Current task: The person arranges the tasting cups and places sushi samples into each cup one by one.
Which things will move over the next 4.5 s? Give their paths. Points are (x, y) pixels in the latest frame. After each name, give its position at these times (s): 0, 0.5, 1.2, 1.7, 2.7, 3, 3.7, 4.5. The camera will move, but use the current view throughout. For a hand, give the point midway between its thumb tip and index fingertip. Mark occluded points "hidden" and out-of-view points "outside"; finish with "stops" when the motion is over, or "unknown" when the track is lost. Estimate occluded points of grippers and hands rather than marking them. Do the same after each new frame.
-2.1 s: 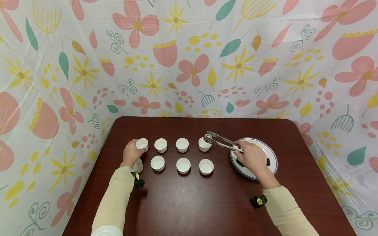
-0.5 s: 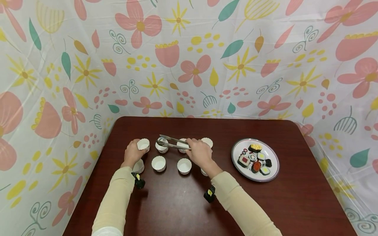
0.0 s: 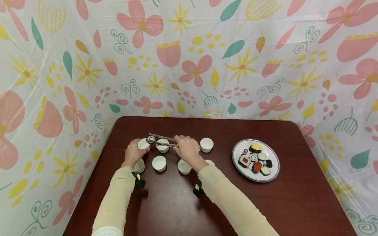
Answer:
metal tongs: (165, 141) (160, 141) (160, 142) (161, 142) (175, 143) (183, 143) (211, 149) (246, 159)
white sushi roll with swirl: (151, 139) (146, 140) (145, 143) (146, 145) stops
right hand: (180, 144) (175, 143) (172, 145) (175, 144) (189, 146) (199, 147) (227, 154) (264, 167)

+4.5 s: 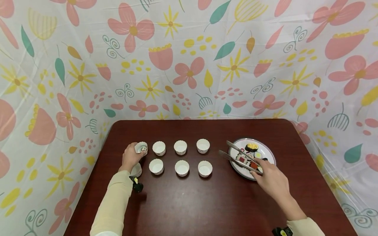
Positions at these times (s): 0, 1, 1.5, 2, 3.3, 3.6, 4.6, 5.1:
metal tongs: (242, 158) (258, 168) (257, 167) (257, 167) (258, 166) (258, 165) (257, 163) (251, 159)
square sushi with red center: (241, 160) (241, 160) (241, 160) (241, 160) (243, 157) (242, 156) (240, 153) (234, 149)
left hand: (146, 148) (146, 148) (147, 148) (147, 147) (163, 141) (168, 143) stops
right hand: (259, 166) (276, 175) (275, 175) (275, 176) (277, 175) (276, 173) (275, 170) (269, 166)

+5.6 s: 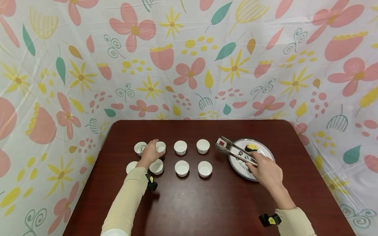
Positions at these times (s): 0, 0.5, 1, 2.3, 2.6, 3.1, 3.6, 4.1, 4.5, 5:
metal tongs: (237, 153) (220, 146) (204, 143) (175, 145) (174, 145) (173, 147) (173, 147) (177, 146) (181, 145) (187, 145)
square sushi with red center: (221, 144) (205, 139) (189, 137) (162, 143) (161, 143) (160, 145) (159, 148) stops
right hand: (254, 159) (237, 153) (220, 148) (191, 147) (190, 148) (188, 149) (188, 149) (192, 148) (196, 147) (204, 148)

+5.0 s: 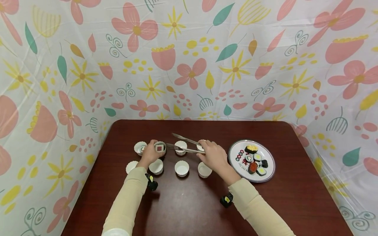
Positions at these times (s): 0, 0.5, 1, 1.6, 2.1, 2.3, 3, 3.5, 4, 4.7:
metal tongs: (188, 145) (207, 147) (227, 152) (250, 159) (262, 167) (264, 170) (268, 178) stops
right hand: (204, 149) (224, 152) (243, 159) (267, 167) (281, 176) (283, 180) (286, 188) stops

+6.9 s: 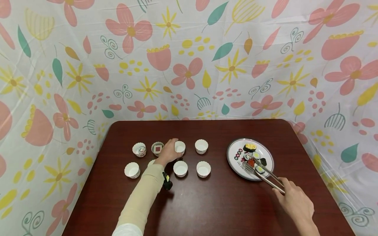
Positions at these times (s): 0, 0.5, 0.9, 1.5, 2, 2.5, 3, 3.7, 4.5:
metal tongs: (265, 175) (265, 173) (263, 171) (252, 163) (240, 157) (226, 150) (213, 146) (199, 145) (195, 147)
seaweed sushi with red roe: (250, 163) (251, 162) (249, 159) (237, 153) (225, 148) (212, 143) (200, 141) (186, 141) (181, 144)
right hand: (283, 185) (283, 184) (280, 180) (269, 171) (256, 164) (243, 157) (229, 152) (215, 150) (210, 152)

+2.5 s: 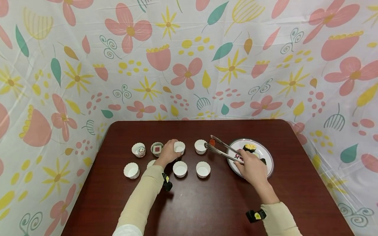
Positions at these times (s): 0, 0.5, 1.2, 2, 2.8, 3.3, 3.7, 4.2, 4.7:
metal tongs: (226, 150) (213, 146) (199, 146) (194, 147) (195, 147) (198, 146) (206, 147) (222, 148) (240, 153)
seaweed sushi with red roe: (211, 143) (199, 141) (186, 141) (181, 144) (177, 148) stops
right hand: (242, 157) (229, 153) (215, 151) (210, 152) (210, 152) (214, 151) (222, 152) (239, 156) (257, 161)

